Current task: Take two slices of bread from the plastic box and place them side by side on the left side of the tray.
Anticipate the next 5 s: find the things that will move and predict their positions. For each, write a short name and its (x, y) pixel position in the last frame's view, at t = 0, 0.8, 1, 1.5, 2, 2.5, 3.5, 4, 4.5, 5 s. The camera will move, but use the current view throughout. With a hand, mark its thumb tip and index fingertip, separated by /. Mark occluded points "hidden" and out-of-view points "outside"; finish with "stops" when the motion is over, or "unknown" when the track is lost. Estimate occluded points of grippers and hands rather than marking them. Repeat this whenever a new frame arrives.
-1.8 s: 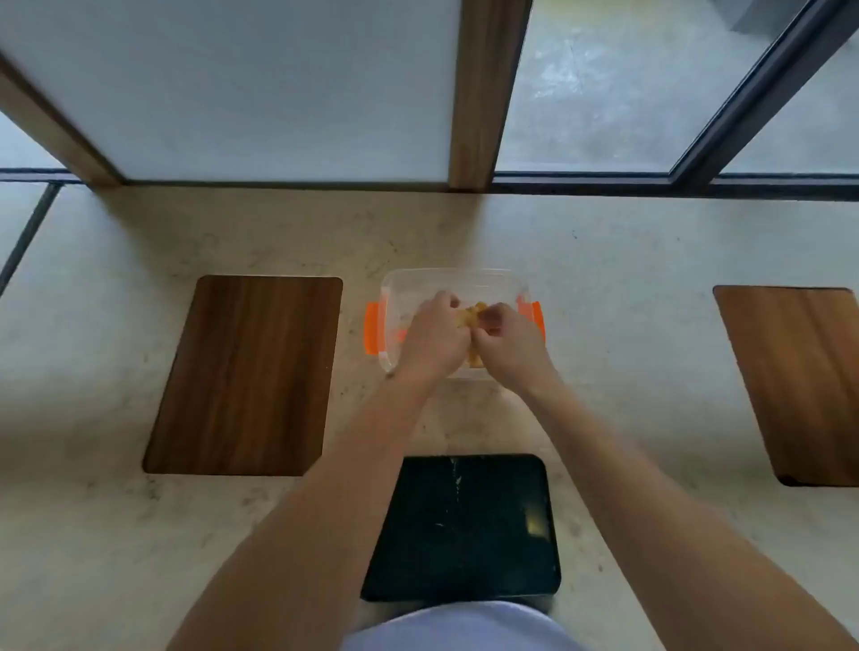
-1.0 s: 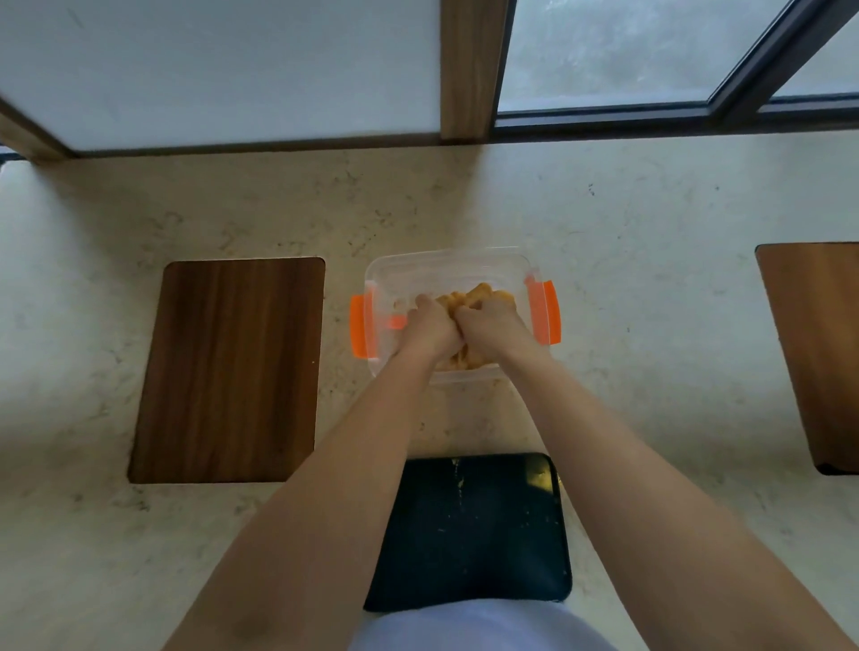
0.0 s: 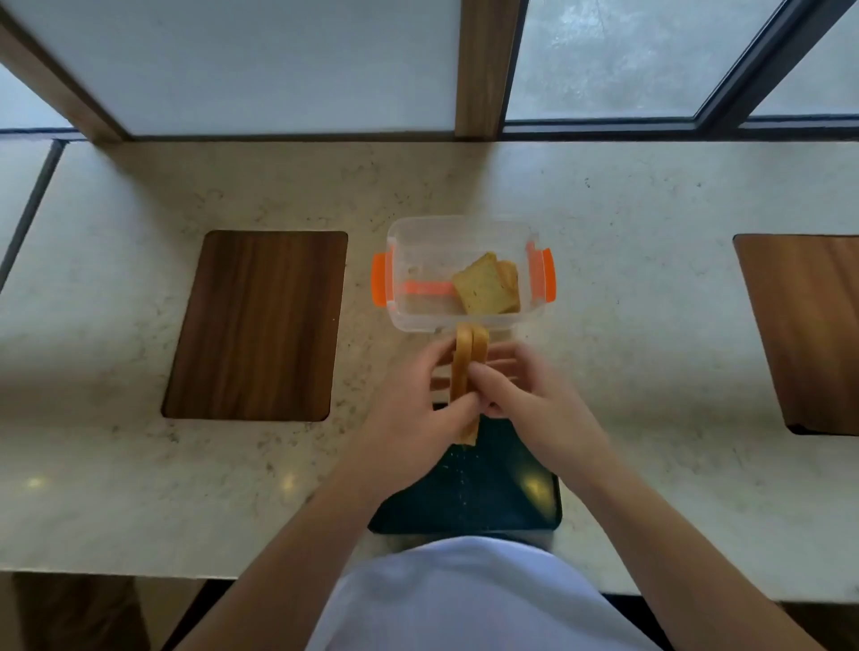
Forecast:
pale bread slice: (479, 376) (471, 475) (474, 471) (412, 442) (399, 441) (394, 434) (409, 437) stops
pale bread slice: (460, 376) (428, 473) (420, 470) (338, 470) (330, 478) (327, 462) (412, 462) (407, 494) (407, 495) (410, 501)
left hand: (488, 385)/(485, 343) (430, 469)/(428, 446) (416, 464)/(415, 442) (322, 470)/(318, 454) (321, 478)/(316, 465) (319, 460)/(315, 450) (378, 458)/(372, 455) (377, 487)/(370, 479) (370, 480)/(371, 455) (380, 478)/(379, 470)
right hand: (469, 365)/(467, 355) (481, 455)/(461, 457) (492, 459)/(479, 466) (398, 435)/(410, 413) (402, 446)/(404, 406) (410, 462)/(398, 408) (430, 445)/(432, 438) (432, 476)/(433, 462) (435, 471)/(435, 465) (438, 479)/(439, 473)

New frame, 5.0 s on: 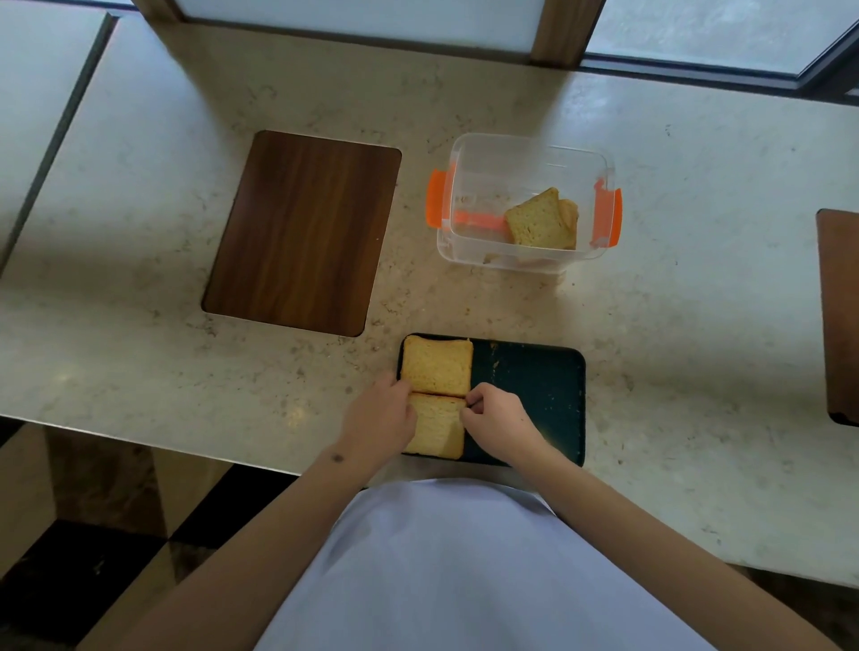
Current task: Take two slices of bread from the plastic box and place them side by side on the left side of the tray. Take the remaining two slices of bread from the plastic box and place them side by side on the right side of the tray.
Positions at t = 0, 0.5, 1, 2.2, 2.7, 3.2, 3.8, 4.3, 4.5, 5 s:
brown crust bread slice: (568, 217) (568, 217) (568, 217) (568, 217) hidden hidden hidden hidden hidden (565, 173)
speckled pale bread slice: (538, 221) (538, 221) (538, 221) (538, 221) (538, 221) (538, 233) (538, 231) (535, 238) (534, 234) (552, 177)
left hand: (409, 398)/(408, 391) (408, 409)/(420, 400) (436, 422)/(427, 370) (434, 388)/(424, 348) (525, 191)/(534, 185) (528, 194)/(531, 208) (536, 194)/(538, 210) (514, 196)/(529, 199) (517, 195)/(529, 205) (539, 135)/(544, 159)
right hand: (465, 408)/(465, 403) (472, 401)/(474, 390) (454, 399)/(446, 360) (442, 393)/(454, 348) (552, 188)/(549, 180) (537, 210)/(536, 226) (532, 199)/(543, 219) (534, 208)/(554, 220) (523, 217)/(566, 219) (555, 161)/(558, 161)

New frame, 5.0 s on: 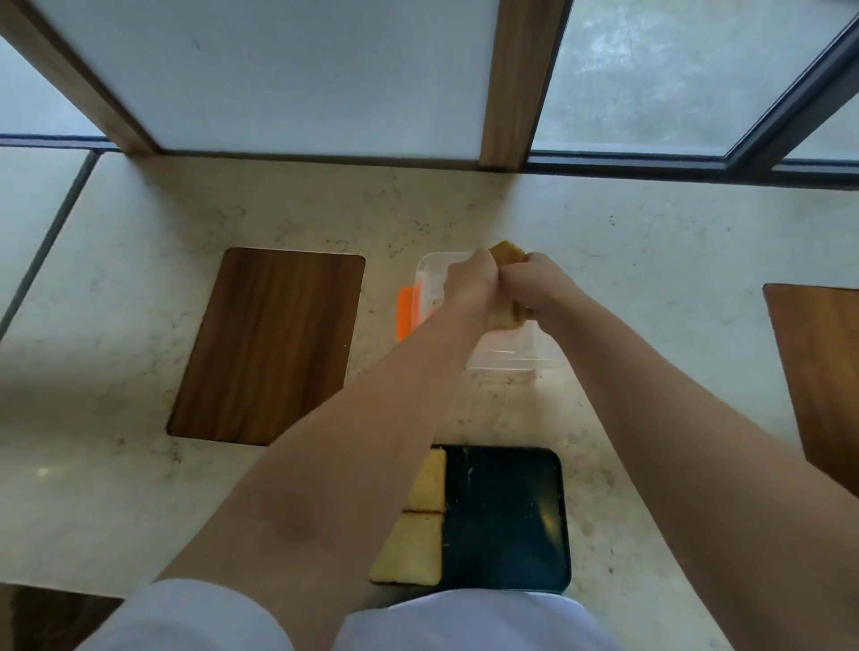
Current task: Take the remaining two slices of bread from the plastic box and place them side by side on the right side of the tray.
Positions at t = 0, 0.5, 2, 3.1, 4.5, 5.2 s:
brown crust bread slice: (513, 285) (510, 414) (507, 493) (526, 487) stops
speckled pale bread slice: (501, 289) (491, 410) (455, 522) (500, 494) (530, 560) (532, 563)
left hand: (483, 254)/(493, 269) (523, 382)/(470, 344) (464, 476)/(451, 479) (476, 439)/(478, 454) (488, 530)/(475, 527) (490, 512)/(483, 516)
right hand: (500, 278)/(505, 273) (484, 417)/(496, 364) (498, 537)/(510, 462) (527, 502)/(523, 493) (566, 539)/(568, 527) (561, 521)/(556, 516)

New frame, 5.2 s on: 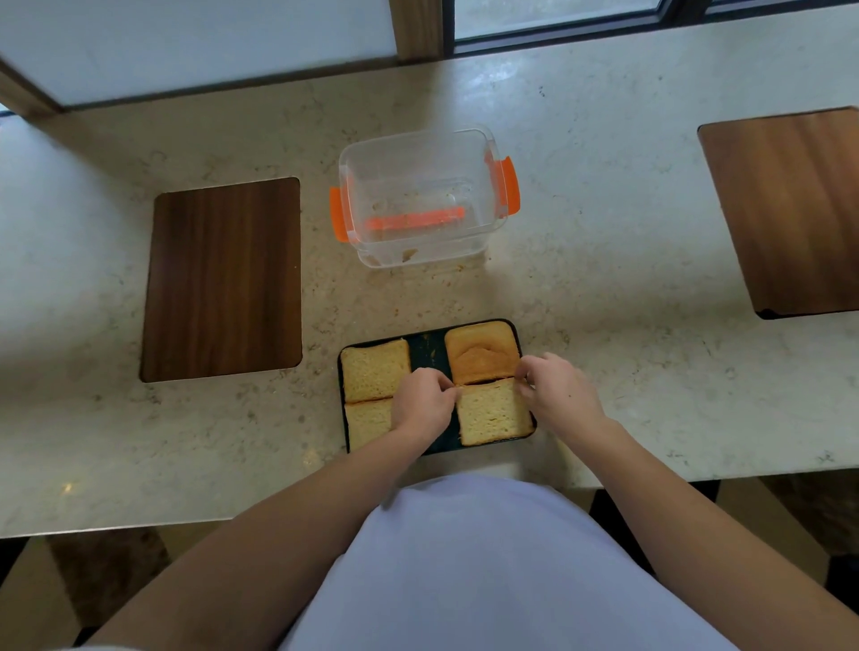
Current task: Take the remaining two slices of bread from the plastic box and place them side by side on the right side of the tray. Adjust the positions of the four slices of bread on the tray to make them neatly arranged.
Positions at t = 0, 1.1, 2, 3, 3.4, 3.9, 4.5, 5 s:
left hand: (457, 385)/(452, 391) (411, 388)/(394, 349) (342, 372)/(362, 381) (330, 403)/(346, 421) (357, 394)/(361, 415) (436, 376)/(423, 359) (466, 364)/(445, 351) (447, 364)/(438, 352)
right hand: (522, 378)/(518, 377) (454, 384)/(458, 343) (403, 376)/(418, 358) (408, 418)/(410, 423) (425, 419)/(441, 420) (485, 362)/(485, 360) (505, 359)/(520, 349) (493, 355)/(508, 347)

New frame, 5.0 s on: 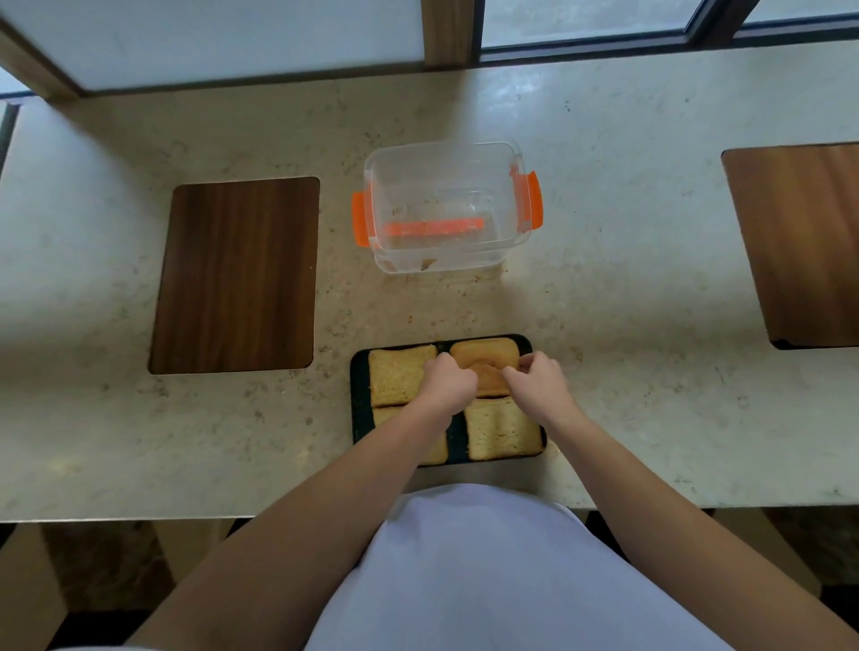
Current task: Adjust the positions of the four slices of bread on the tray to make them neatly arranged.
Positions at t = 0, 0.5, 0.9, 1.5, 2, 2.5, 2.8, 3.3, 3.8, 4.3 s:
left hand: (459, 376)/(450, 362) (448, 402)/(457, 398) (457, 435)/(466, 428) (389, 387)/(392, 381) (381, 397)/(383, 394) (384, 391)/(383, 392) (384, 392)/(382, 392) (473, 395)/(454, 385) (481, 395)/(466, 393) (478, 388)/(454, 379)
right hand: (506, 369)/(520, 361) (525, 393)/(531, 393) (521, 426)/(529, 422) (483, 388)/(483, 381) (419, 396)/(427, 403) (420, 396)/(432, 402) (421, 398)/(432, 407) (506, 393)/(526, 378) (511, 396)/(521, 388) (510, 401)/(519, 403)

